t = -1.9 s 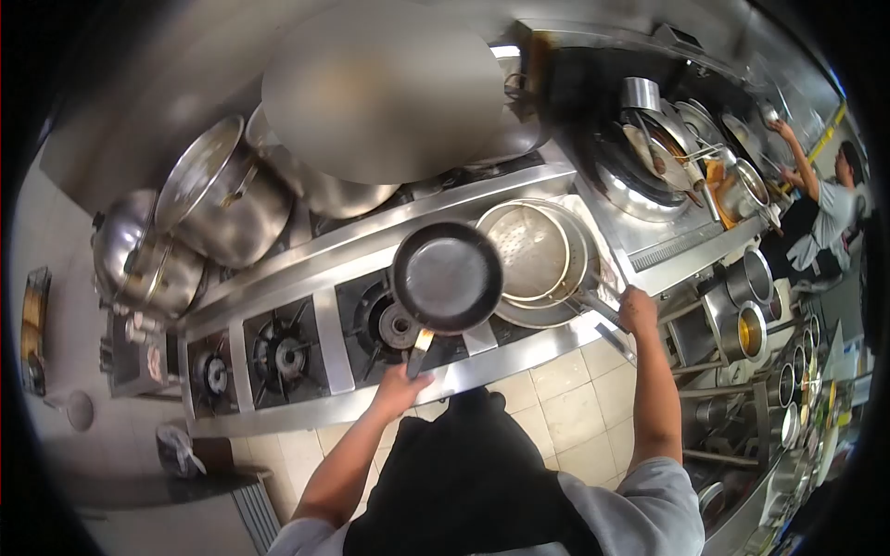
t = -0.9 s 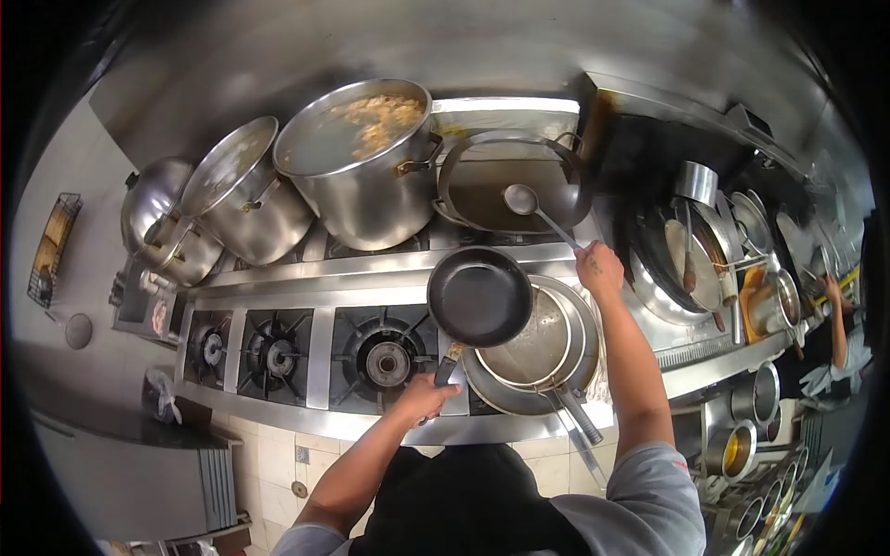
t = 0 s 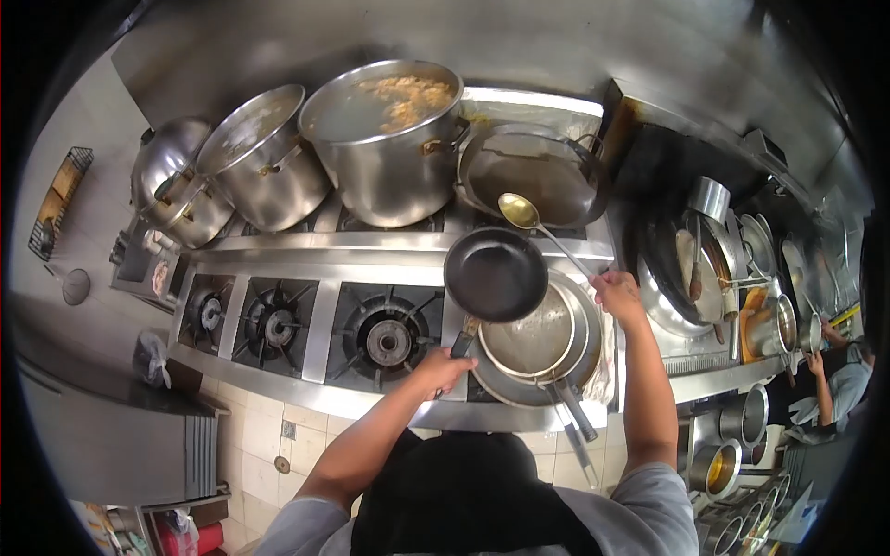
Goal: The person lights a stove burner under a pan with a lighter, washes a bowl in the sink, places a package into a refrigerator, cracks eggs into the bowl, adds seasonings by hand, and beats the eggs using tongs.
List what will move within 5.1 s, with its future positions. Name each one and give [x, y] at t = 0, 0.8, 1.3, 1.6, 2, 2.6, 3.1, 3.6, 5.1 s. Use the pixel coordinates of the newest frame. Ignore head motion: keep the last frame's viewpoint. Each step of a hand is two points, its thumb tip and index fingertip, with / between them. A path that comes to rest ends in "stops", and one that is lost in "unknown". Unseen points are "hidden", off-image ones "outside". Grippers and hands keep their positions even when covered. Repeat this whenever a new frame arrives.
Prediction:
black frying pan: [495, 275] [423, 328] [454, 320] [468, 313] [474, 320] [483, 331] [494, 349] [503, 351] [517, 378]
long steel ladle: [547, 234] [482, 350] [517, 322] [534, 315] [528, 335] [527, 358] [541, 371] [580, 390] [550, 428]
left hand: [476, 359]/[458, 363] [394, 401]/[385, 396] [416, 387]/[402, 390] [430, 379]/[413, 388] [424, 375]/[415, 387] [431, 379]/[420, 390] [438, 396]/[424, 406] [433, 389]/[418, 395] [427, 396]/[413, 389]
right hand: [593, 274]/[597, 288] [513, 409]/[524, 410] [569, 372]/[571, 370] [589, 373]/[590, 369] [584, 385]/[587, 376] [585, 399]/[589, 393] [599, 422]/[609, 418] [606, 458]/[612, 457] [589, 477]/[593, 475]

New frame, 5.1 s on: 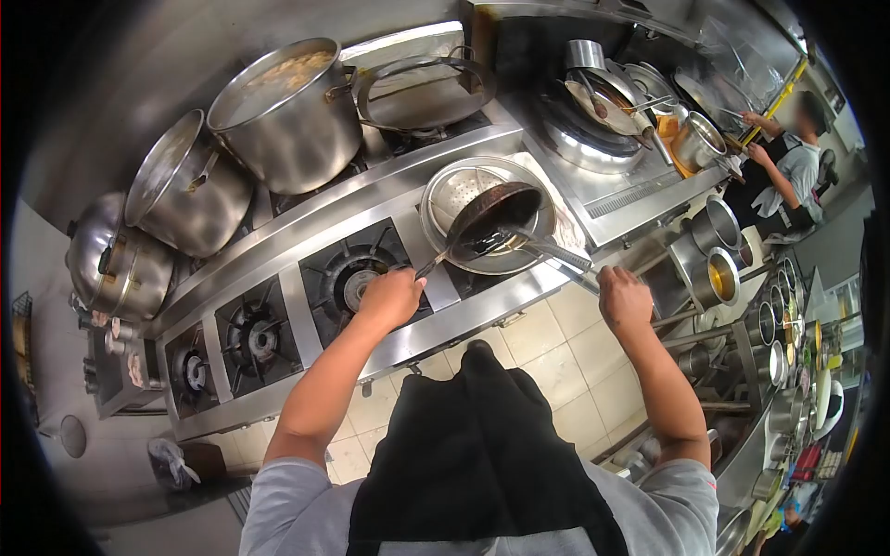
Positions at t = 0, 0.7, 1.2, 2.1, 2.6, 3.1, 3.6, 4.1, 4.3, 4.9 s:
black frying pan: [491, 220] [497, 232] [498, 240] [486, 229] [447, 201] [436, 180] [441, 160] [445, 188] [450, 202] [473, 214]
long steel ladle: [545, 256] [557, 267] [560, 270] [554, 263] [515, 131] [454, 102] [465, 102] [500, 178] [510, 184] [517, 207]
left hand: [423, 277]/[408, 282] [412, 284]/[398, 286] [412, 286]/[398, 286] [408, 277]/[393, 282] [426, 277]/[423, 295] [434, 253]/[431, 270] [441, 229]/[438, 244] [430, 260]/[423, 275] [428, 272]/[421, 287] [450, 282]/[444, 296]
right hand: [606, 280]/[608, 276] [623, 278]/[625, 278] [612, 293]/[612, 291] [610, 279]/[611, 278] [567, 160]/[573, 168] [490, 106]/[502, 111] [510, 119]/[517, 126] [566, 196]/[575, 195] [574, 193]/[576, 194] [563, 197]/[565, 201]

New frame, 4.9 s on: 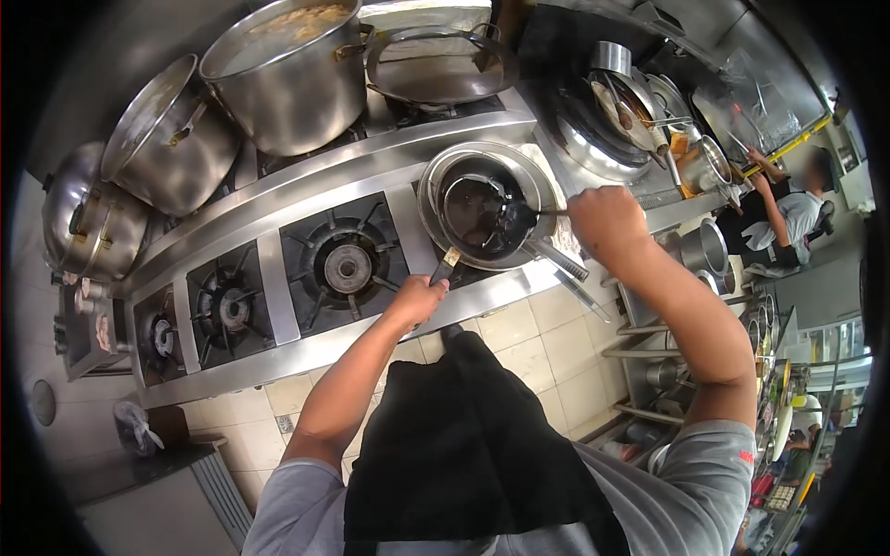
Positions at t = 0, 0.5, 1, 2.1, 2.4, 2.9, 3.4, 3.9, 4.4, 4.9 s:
black frying pan: [481, 208] [488, 206] [481, 203] [510, 219] [517, 222] [489, 203] [462, 180] [456, 150] [449, 141] [427, 163]
long steel ladle: [537, 214] [541, 220] [548, 210] [574, 233] [568, 261] [554, 263] [564, 144] [478, 77] [475, 81] [461, 149]
left hand: [446, 277]/[439, 292] [448, 274]/[440, 289] [435, 273]/[425, 287] [419, 254]/[400, 255] [416, 253]/[398, 253] [411, 263]/[395, 270] [436, 255]/[434, 272] [446, 229]/[441, 247] [444, 218]/[441, 234] [420, 241]/[418, 258]
right hand: [589, 214]/[588, 218] [599, 211]/[598, 213] [619, 215]/[626, 215] [628, 247]/[627, 244] [627, 274]/[626, 270] [616, 283]/[617, 281] [606, 195]/[607, 205] [516, 92]/[524, 94] [522, 104]/[528, 109] [528, 166]/[532, 161]

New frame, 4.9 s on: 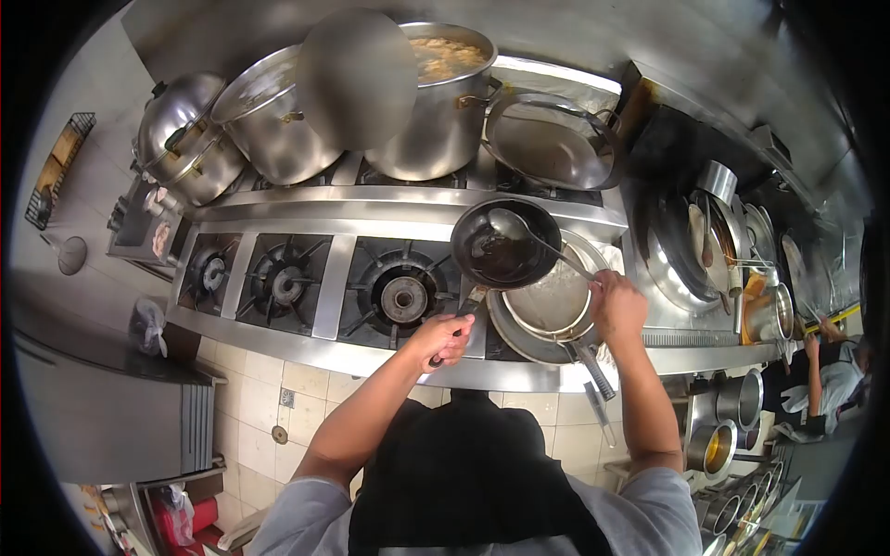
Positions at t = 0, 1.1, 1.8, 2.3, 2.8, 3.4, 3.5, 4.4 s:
black frying pan: [505, 245] [317, 272] hidden hidden hidden hidden hidden [282, 279]
long steel ladle: [540, 243] [542, 314] [538, 323] stops
left hand: [471, 313]/[462, 328] [307, 340]/[307, 355] [280, 344]/[272, 352] [327, 479]/[316, 475] [323, 518]/[320, 510] [335, 496]/[333, 492] [327, 466]/[325, 463] [285, 352]/[292, 357]
right hand: [596, 280]/[602, 276] [539, 361]/[555, 358] [376, 544]/[394, 550] outside outside unknown

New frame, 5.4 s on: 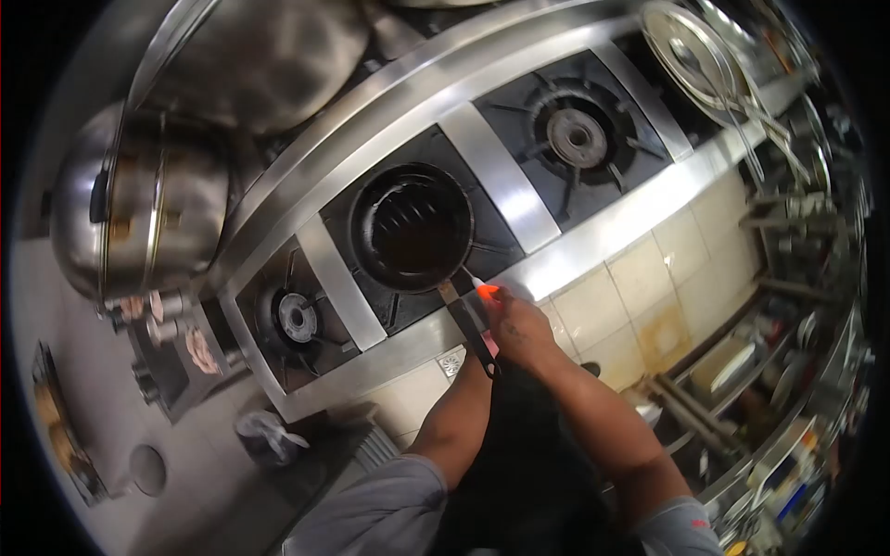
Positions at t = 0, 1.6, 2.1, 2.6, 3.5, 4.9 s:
orange long-nosed lighter: [484, 289] [771, 390] hidden hidden hidden hidden
left hand: [480, 299]/[488, 293] [574, 362]/[568, 362] unknown
right hand: [492, 299]/[496, 290] [757, 437]/[765, 413] unknown

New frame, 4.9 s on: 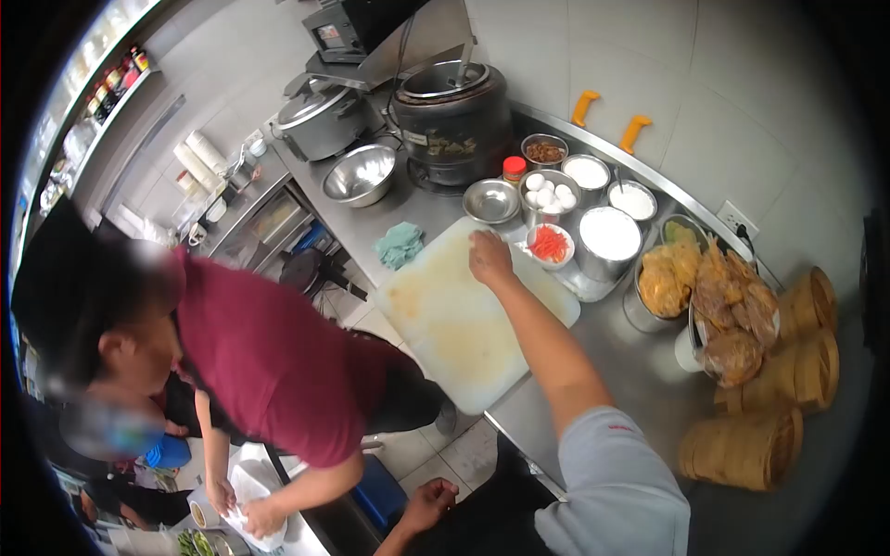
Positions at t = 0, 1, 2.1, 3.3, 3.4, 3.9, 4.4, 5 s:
small steel bowl with wide rim: [491, 200] [492, 195] [497, 293] [437, 270] [470, 271] [497, 288] [470, 215] [489, 204]
small steel bowl: hidden hidden [494, 192] [493, 288] [512, 293] hidden hidden hidden
small steel bowl: hidden hidden hidden [494, 186] [494, 186] [489, 191] [523, 158] [511, 373]
left hand: [454, 485]/[453, 491] [473, 417]/[473, 426] [470, 298]/[462, 304] [409, 305]/[410, 305] [435, 300]/[434, 302] [472, 320]/[470, 321] [458, 244]/[454, 247] [486, 332]/[507, 343]
right hand: [475, 246]/[474, 238] [483, 214]/[482, 215] [493, 215]/[490, 208] [501, 271]/[501, 266] [503, 222]/[505, 218] [485, 209]/[488, 213] [541, 165]/[538, 168] [530, 408]/[524, 398]

